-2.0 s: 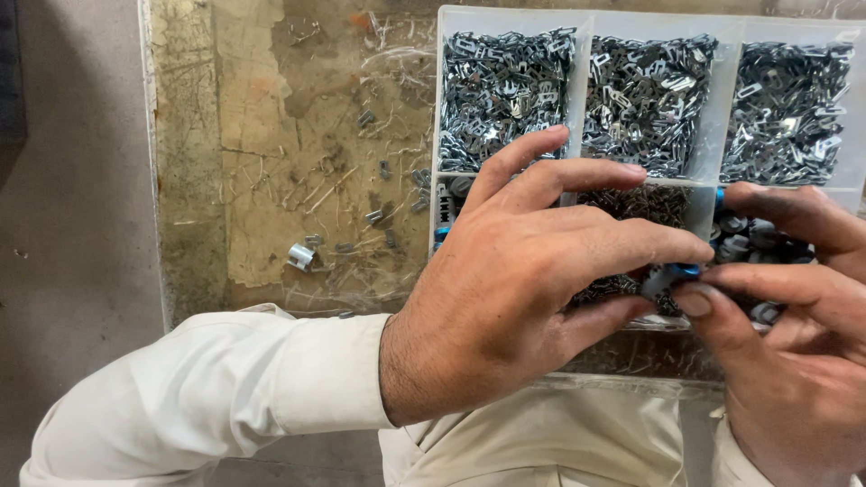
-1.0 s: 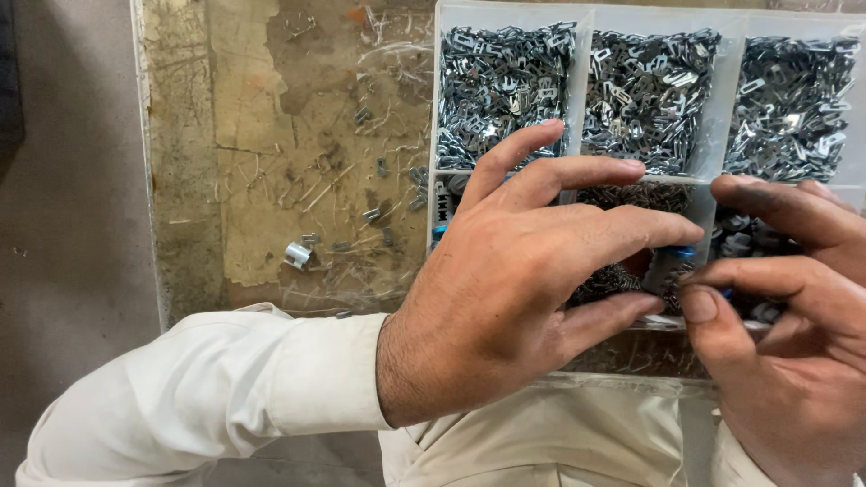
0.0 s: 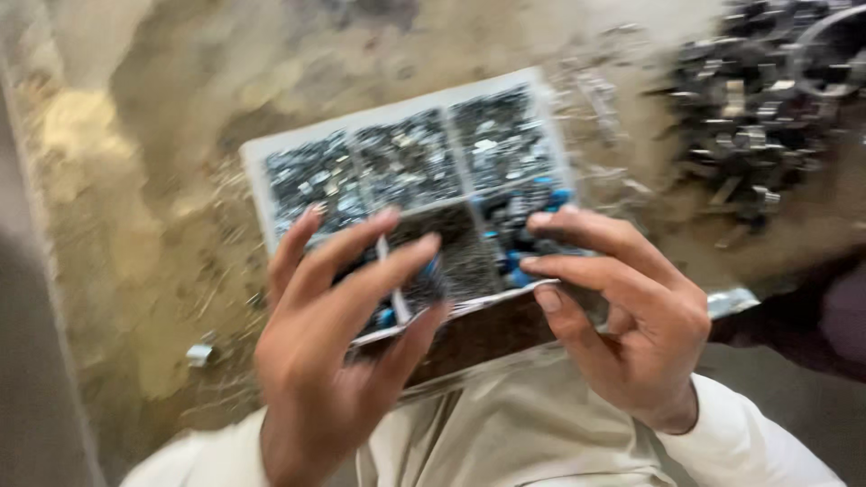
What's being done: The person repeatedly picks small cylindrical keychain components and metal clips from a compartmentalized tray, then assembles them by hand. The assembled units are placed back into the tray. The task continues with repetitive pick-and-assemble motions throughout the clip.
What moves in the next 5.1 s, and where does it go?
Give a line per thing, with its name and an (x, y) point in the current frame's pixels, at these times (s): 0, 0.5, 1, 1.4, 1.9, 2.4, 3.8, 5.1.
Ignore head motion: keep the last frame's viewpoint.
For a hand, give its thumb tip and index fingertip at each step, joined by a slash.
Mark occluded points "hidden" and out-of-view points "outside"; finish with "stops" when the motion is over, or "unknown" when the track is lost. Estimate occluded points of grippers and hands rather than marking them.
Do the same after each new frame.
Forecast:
grey lock cylinder with blue cap: (433, 277) (561, 484) (531, 466) (522, 463) (524, 437) (432, 419) (451, 406) (418, 401)
bunch of black-headed keys: hidden hidden (779, 222) (572, 261) (549, 262) (542, 257) stops
left hand: (438, 307)/(416, 250) outside/(552, 454) outside/(520, 441) outside/(515, 436) (536, 471)/(518, 412) (444, 447)/(418, 395) (463, 437)/(441, 380) (434, 429)/(409, 377)
right hand: (549, 271)/(549, 248) (818, 180)/(839, 156) (755, 230)/(753, 218) (559, 268)/(565, 248) (549, 265)/(552, 253) (467, 399)/(457, 386) (473, 404)/(476, 391) (441, 376)/(426, 356)

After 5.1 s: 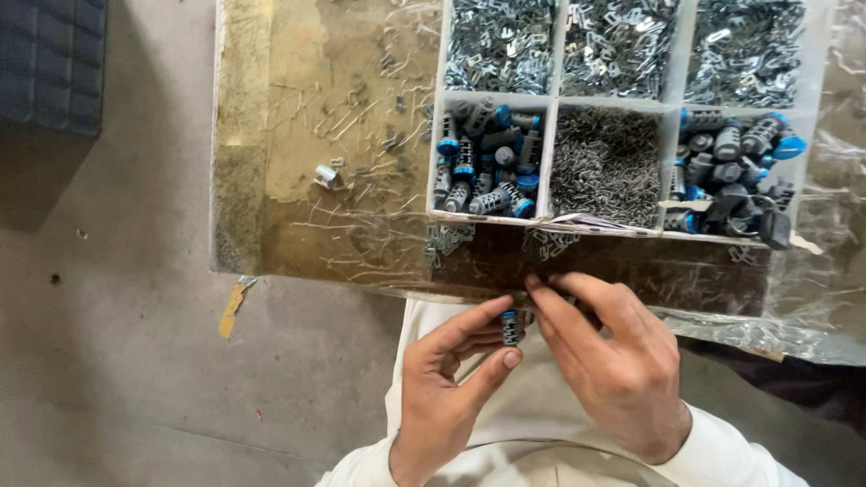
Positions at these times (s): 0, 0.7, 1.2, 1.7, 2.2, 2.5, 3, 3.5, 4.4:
grey lock cylinder with blue cap: (510, 327) (558, 341) (568, 346) (580, 358) (590, 350) (588, 350) (582, 353) (568, 350) (554, 342)
left hand: (520, 359)/(507, 303) (563, 372)/(559, 309) (571, 378)/(567, 319) (583, 388)/(575, 331) (597, 383)/(588, 324) (591, 383)/(587, 322) (584, 384)/(584, 322) (570, 382)/(568, 322) (562, 376)/(551, 314)
right hand: (547, 311)/(546, 284) (578, 352)/(589, 333) (655, 333)/(662, 311) (726, 301)/(741, 270) (623, 368)/(635, 350) (606, 357)/(625, 340) (595, 363)/(606, 348) (591, 366)/(587, 344) (583, 351)/(595, 333)

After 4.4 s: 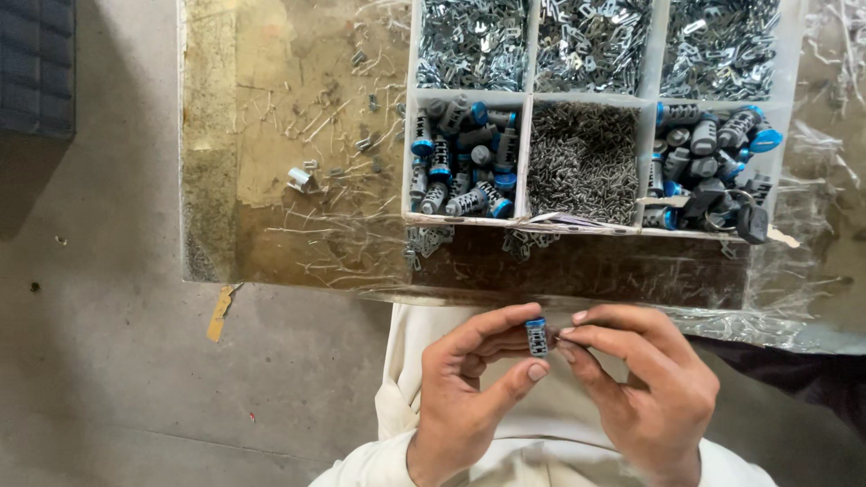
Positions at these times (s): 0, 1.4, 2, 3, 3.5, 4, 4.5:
grey lock cylinder with blue cap: (537, 337) (532, 340) (444, 328) (446, 322) (483, 331) (487, 333) (450, 321)
left hand: (545, 372)/(534, 309) (536, 371)/(530, 310) (452, 355)/(438, 296) (456, 349)/(445, 293) (489, 362)/(481, 302) (490, 362)/(484, 304) (462, 349)/(446, 294)
right hand: (567, 344)/(578, 326) (562, 346)/(561, 328) (470, 296)/(451, 260) (487, 310)/(485, 287) (510, 347)/(516, 327) (503, 349)/(499, 329) (473, 309)/(463, 278)

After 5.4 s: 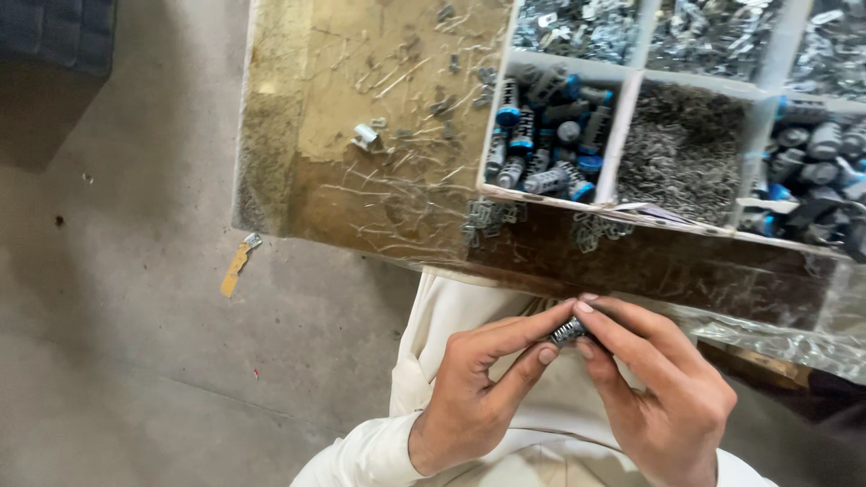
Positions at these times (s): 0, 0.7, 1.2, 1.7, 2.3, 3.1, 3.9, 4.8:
grey lock cylinder with blue cap: (568, 331) (582, 352) (591, 365) (591, 357) (599, 363) hidden hidden hidden
bunch of black-headed keys: (825, 219) (825, 219) (825, 219) (794, 385) (621, 372) hidden hidden hidden
pinch of small metal wafers: hidden hidden hidden hidden hidden hidden outside (836, 277)
left hand: (553, 352)/(565, 303) (576, 370)/(590, 348) (578, 369)/(590, 346) (574, 357)/(591, 339) (588, 361)/(601, 340) (568, 359)/(580, 331) (591, 372)/(601, 348) (746, 397)/(769, 326)
right hand: (587, 339)/(594, 309) (586, 375)/(603, 363) (648, 376)/(684, 342) (835, 375)/(844, 349) (630, 373)/(639, 355) outside outside (808, 340)/(790, 276)

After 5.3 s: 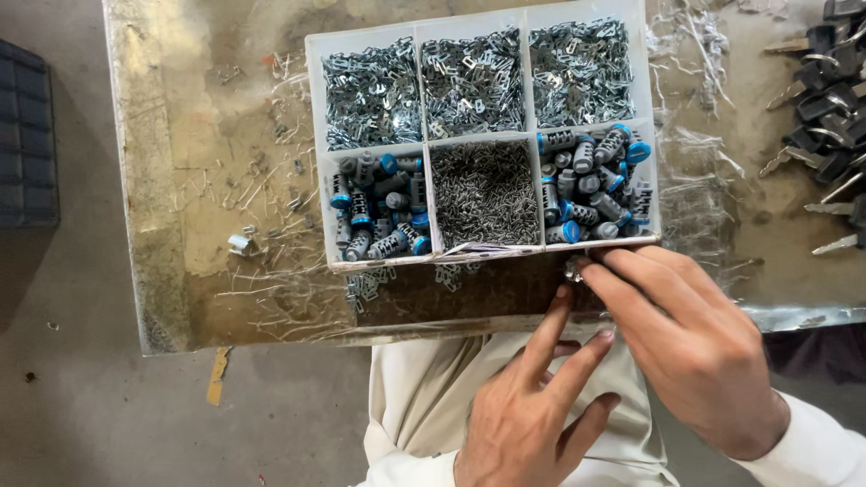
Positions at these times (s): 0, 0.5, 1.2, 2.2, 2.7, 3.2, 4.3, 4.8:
grey lock cylinder with blue cap: hidden hidden hidden (454, 343) (445, 337) (477, 169) stops
left hand: (611, 403)/(607, 338) (614, 407)/(611, 343) (590, 420)/(583, 363) (453, 368)/(428, 325) (460, 357)/(431, 305) (470, 190)/(483, 131) (468, 210)/(478, 147) (467, 209)/(474, 145)
right hand: (621, 311)/(603, 261) (656, 295)/(633, 274) (620, 282)/(615, 257) (473, 366)/(480, 330) (506, 358)/(508, 310) (504, 213)/(503, 179) (516, 201)/(531, 184) (520, 206)/(535, 192)

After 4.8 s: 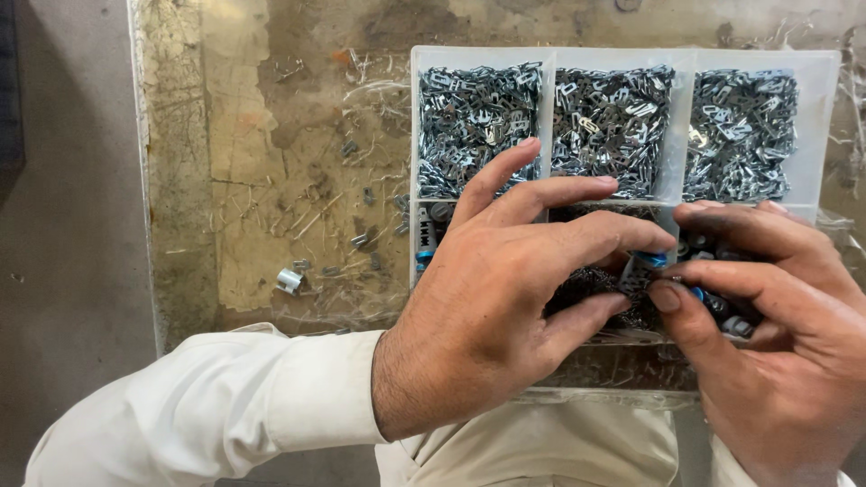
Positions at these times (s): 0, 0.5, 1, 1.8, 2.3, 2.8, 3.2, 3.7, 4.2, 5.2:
grey lock cylinder with blue cap: (644, 268) (644, 269) (648, 271) (643, 269) (640, 282) (628, 262) (634, 269) (636, 278) stops
right hand: (656, 289)/(679, 273) (659, 289)/(677, 270) (658, 292)/(678, 271) (668, 302)/(680, 289) (673, 293)/(687, 296) (629, 303)/(649, 272) (650, 299)/(668, 281) (657, 303)/(674, 300) (657, 310)/(671, 299) (656, 303)/(677, 296)

